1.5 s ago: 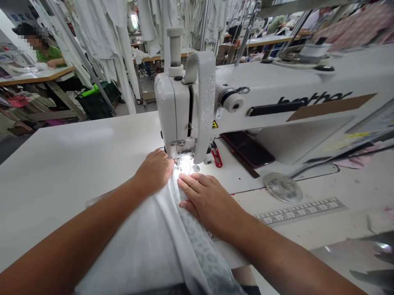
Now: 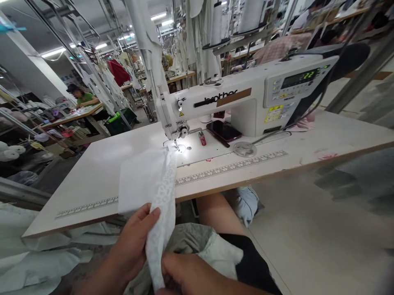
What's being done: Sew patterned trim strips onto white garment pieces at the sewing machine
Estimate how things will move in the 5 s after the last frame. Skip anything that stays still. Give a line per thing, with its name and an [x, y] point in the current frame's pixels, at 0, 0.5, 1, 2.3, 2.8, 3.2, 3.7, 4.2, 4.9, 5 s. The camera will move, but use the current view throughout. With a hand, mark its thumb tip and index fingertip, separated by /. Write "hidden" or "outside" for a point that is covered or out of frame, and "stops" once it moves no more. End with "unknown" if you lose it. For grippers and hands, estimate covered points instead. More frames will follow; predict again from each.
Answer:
white garment with patterned trim: [154, 205] [158, 206] [156, 201] [169, 201] [171, 202] [171, 202] [170, 195] [163, 200] [165, 192] [165, 188]
left hand: [163, 208]/[164, 210] [174, 233]/[167, 224] [173, 239]/[171, 224] [172, 151]/[170, 156] [172, 152]/[171, 156] [172, 149]/[171, 152] [185, 172]/[187, 163] [184, 177]/[189, 173] [181, 169]/[188, 166] [180, 165]/[187, 163]
right hand: outside/[162, 290] [179, 222]/[170, 228] [171, 232]/[168, 240] unknown

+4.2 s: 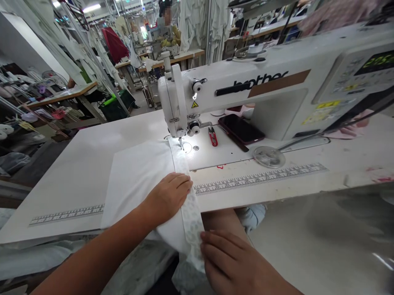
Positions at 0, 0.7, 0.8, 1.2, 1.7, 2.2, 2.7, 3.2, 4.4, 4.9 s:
white garment with patterned trim: [160, 221] [162, 210] [163, 205] [163, 188] [157, 180] [156, 174] [149, 181] [151, 178] [149, 194] [149, 194]
left hand: [189, 190]/[196, 185] [185, 178]/[194, 174] [184, 173]/[192, 170] [179, 155]/[183, 156] [174, 141]/[171, 146] [172, 217]/[178, 199] [169, 207]/[165, 190] [181, 197]/[181, 198] [174, 254]/[172, 231] [174, 249]/[168, 236]
right hand: [207, 257]/[202, 263] [204, 226]/[199, 232] [204, 219]/[195, 222] [199, 195]/[188, 191] [189, 174]/[184, 176] [178, 254]/[185, 220] [182, 245]/[186, 226] [188, 248]/[184, 225] [183, 253]/[170, 239] [178, 251]/[163, 245]

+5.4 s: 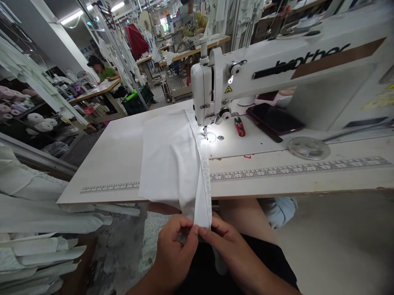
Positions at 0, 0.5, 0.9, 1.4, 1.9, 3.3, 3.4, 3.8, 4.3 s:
white garment with patterned trim: [179, 172] [179, 173] [179, 171] [179, 168] [179, 166] [190, 167] [191, 168] [187, 165] [186, 176]
left hand: [195, 228]/[195, 231] [192, 235]/[199, 236] [197, 230]/[200, 235] [205, 232]/[200, 226] [211, 229]/[209, 227] [277, 220]/[277, 228] [277, 226]/[268, 228] [270, 231]/[249, 210] [179, 171]/[179, 156]
right hand: [199, 225]/[189, 218] [199, 220]/[193, 224] [202, 221]/[193, 221] [203, 218]/[190, 218] [209, 223]/[197, 224] [268, 235]/[283, 216] [277, 238]/[280, 219] [264, 223]/[249, 215] [235, 238]/[225, 231]

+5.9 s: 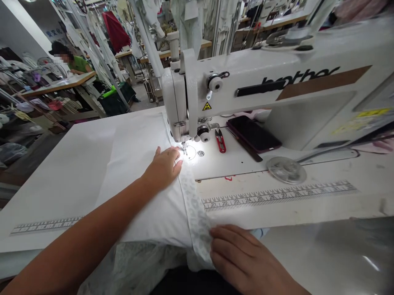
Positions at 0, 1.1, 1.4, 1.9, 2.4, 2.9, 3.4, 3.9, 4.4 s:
white garment with patterned trim: [157, 205] [154, 178] [155, 180] [157, 178] [153, 170] [155, 164] [156, 168] [160, 170] [162, 171]
left hand: [179, 163]/[180, 160] [191, 192]/[188, 173] [185, 172]/[182, 161] [181, 155]/[180, 153] [183, 166]/[184, 171] [180, 155]/[181, 156] [179, 153]/[183, 153] [186, 164]/[186, 166] [186, 165]/[186, 158]
right hand: [222, 266]/[205, 260] [214, 227]/[196, 220] [205, 205]/[191, 195] [196, 175]/[189, 172] [194, 174]/[189, 174] [193, 164]/[187, 158] [192, 177]/[185, 169] [205, 163]/[206, 165] [204, 160]/[203, 161]

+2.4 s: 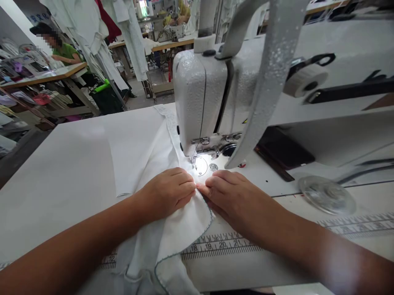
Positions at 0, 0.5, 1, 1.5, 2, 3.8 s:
white garment with patterned trim: [154, 193] [156, 183] [157, 189] [163, 191] [165, 192] [162, 195]
left hand: [193, 189]/[195, 194] [187, 170]/[189, 171] [186, 169]/[191, 167] [197, 185]/[196, 185] [196, 184]/[196, 174] [194, 184]/[195, 175]
right hand: [207, 198]/[200, 195] [206, 183]/[197, 174] [204, 201]/[195, 190] [222, 184]/[222, 186] [218, 177]/[216, 177] [201, 159]/[208, 168]

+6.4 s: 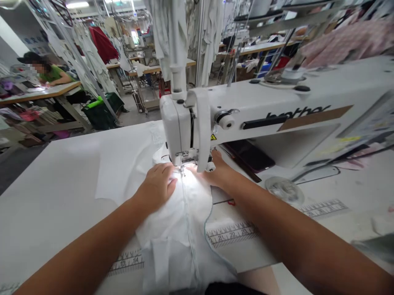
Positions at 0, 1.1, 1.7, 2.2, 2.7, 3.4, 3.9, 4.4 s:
white garment with patterned trim: [166, 209] [130, 220] outside hidden outside outside [72, 290] outside
left hand: [173, 178]/[177, 171] [129, 286]/[143, 269] outside unknown
right hand: [188, 163]/[190, 155] outside/[183, 292] outside [79, 187]/[83, 204] [149, 269]/[145, 235] unknown

